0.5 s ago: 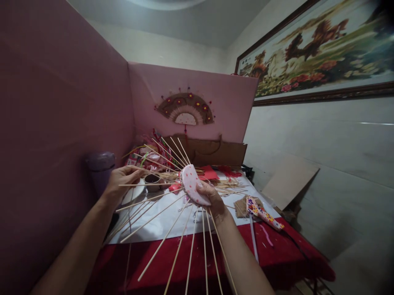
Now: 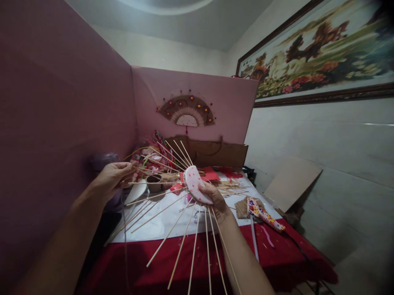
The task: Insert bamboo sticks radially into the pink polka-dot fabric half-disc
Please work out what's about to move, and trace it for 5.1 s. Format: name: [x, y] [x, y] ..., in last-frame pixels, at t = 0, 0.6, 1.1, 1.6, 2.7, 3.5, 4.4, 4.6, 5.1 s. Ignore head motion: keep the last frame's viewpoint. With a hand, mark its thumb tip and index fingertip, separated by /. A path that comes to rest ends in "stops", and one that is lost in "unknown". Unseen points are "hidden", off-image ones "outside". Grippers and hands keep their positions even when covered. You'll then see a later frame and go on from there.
pink polka-dot half-disc with bamboo sticks: [195, 184] [194, 186] [194, 185] [195, 184] [201, 180] [194, 184] [201, 177] [199, 176] [184, 179]
thin twine strand: [125, 229] [122, 229] [134, 230] hidden hidden hidden hidden hidden hidden
left hand: [139, 164]/[130, 174] [139, 169]/[135, 173] [155, 177]/[152, 181] [179, 184]/[170, 192] unknown
right hand: [198, 186]/[193, 182] [197, 189]/[194, 186] [200, 189]/[193, 182] [199, 188]/[193, 180] [202, 180]/[199, 181] [195, 183]/[191, 182] [202, 179]/[199, 177] [198, 181]/[198, 179] [180, 192]/[178, 188]

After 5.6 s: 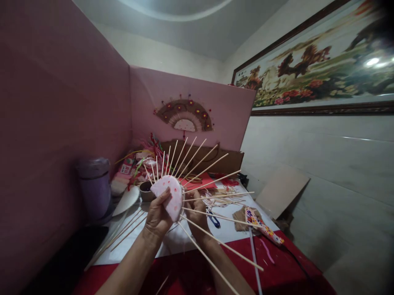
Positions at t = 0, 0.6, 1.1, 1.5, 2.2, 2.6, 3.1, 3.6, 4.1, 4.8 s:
pink polka-dot half-disc with bamboo sticks: [169, 195] [164, 194] [164, 193] [164, 193] [167, 192] [163, 193] [160, 193] [164, 194] [162, 192] [160, 191]
thin twine strand: [163, 284] [171, 238] [162, 273] [181, 243] [206, 204] [203, 212] [182, 220] [184, 220] [198, 202] [204, 215]
left hand: [171, 189]/[172, 185] [166, 186]/[170, 182] [167, 189]/[170, 185] [167, 189]/[171, 184] [169, 191]/[172, 184] [168, 189]/[169, 184] [163, 187]/[165, 183] [165, 186]/[170, 183] [167, 190]/[169, 185] [165, 190]/[164, 184]
right hand: [182, 199]/[182, 198] [185, 197]/[186, 200] [192, 193]/[193, 198] [185, 216]/[184, 220] [236, 201]/[236, 210] [238, 216]/[240, 221] [192, 233]/[197, 244] [194, 230]/[198, 239] [219, 207]/[221, 216] [233, 232]/[234, 238]

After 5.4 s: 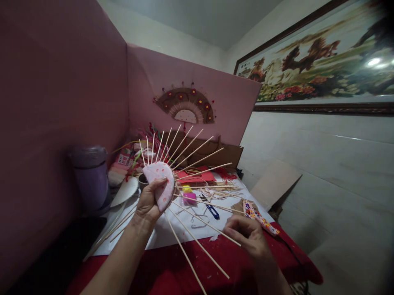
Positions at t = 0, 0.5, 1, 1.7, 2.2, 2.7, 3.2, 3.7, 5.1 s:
thin twine strand: [200, 215] [209, 207] [206, 201] [183, 219] [197, 210] [205, 213] [190, 220] [176, 227] [181, 223]
left hand: [166, 181]/[165, 175] [169, 182]/[169, 176] [170, 183]/[170, 178] [169, 180]/[179, 174] [166, 179]/[169, 174] [168, 180]/[171, 174] [165, 179]/[166, 174] [166, 179]/[172, 172] [168, 178]/[170, 178]
right hand: [224, 228]/[229, 236] [242, 223]/[251, 241] [242, 211]/[245, 225] [186, 233]/[198, 241] [219, 221]/[224, 235] [232, 234]/[231, 243] [212, 246]/[210, 255] [187, 259]/[178, 253] [189, 246]/[186, 254]

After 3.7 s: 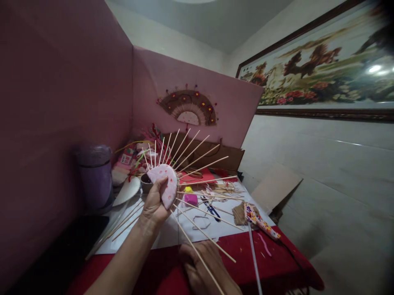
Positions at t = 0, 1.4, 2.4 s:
pink polka-dot half-disc with bamboo sticks: [165, 184] [164, 183] [156, 179]
thin twine strand: [179, 228] [183, 223] [199, 245]
right hand: [189, 260]/[180, 254] [191, 247]/[187, 256] [215, 271]/[215, 283]

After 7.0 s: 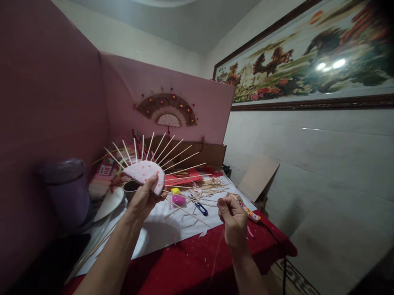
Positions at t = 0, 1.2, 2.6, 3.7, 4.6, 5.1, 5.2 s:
pink polka-dot half-disc with bamboo sticks: [147, 175] [165, 182] [161, 181] [161, 182] [163, 183] [160, 181] [158, 180]
thin twine strand: [218, 247] [196, 232] [223, 247] [206, 198] [196, 237] hidden hidden
left hand: [159, 177]/[160, 177] [170, 183]/[172, 185] [166, 182]/[167, 186] [167, 183]/[168, 187] [168, 183]/[174, 186] [166, 183]/[168, 180] [165, 182]/[166, 180]
right hand: [221, 201]/[221, 209] [200, 191]/[201, 194] [224, 201]/[226, 210] [230, 209]/[234, 213] [195, 202]/[195, 205] [172, 193]/[169, 188] [172, 192]/[171, 190]

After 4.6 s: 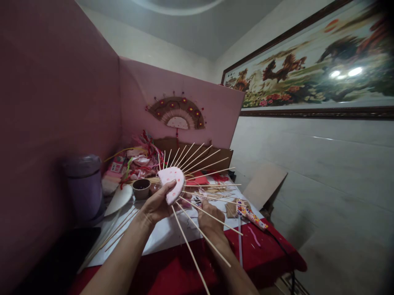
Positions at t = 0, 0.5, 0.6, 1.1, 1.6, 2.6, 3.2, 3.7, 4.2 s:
left hand: [177, 183]/[183, 186] [175, 183]/[177, 181] [174, 182]/[175, 180] [176, 182]/[176, 182] [180, 185]/[182, 183] [183, 186]/[183, 186] [182, 189]/[180, 185] [182, 192]/[181, 187] [179, 192]/[180, 188]
right hand: [201, 205]/[202, 207] [182, 194]/[178, 188] [181, 193]/[180, 190] [183, 187]/[184, 191] [187, 191]/[188, 193] [189, 191]/[189, 194] [189, 192]/[188, 194] [190, 190]/[191, 193] [197, 192]/[201, 198]

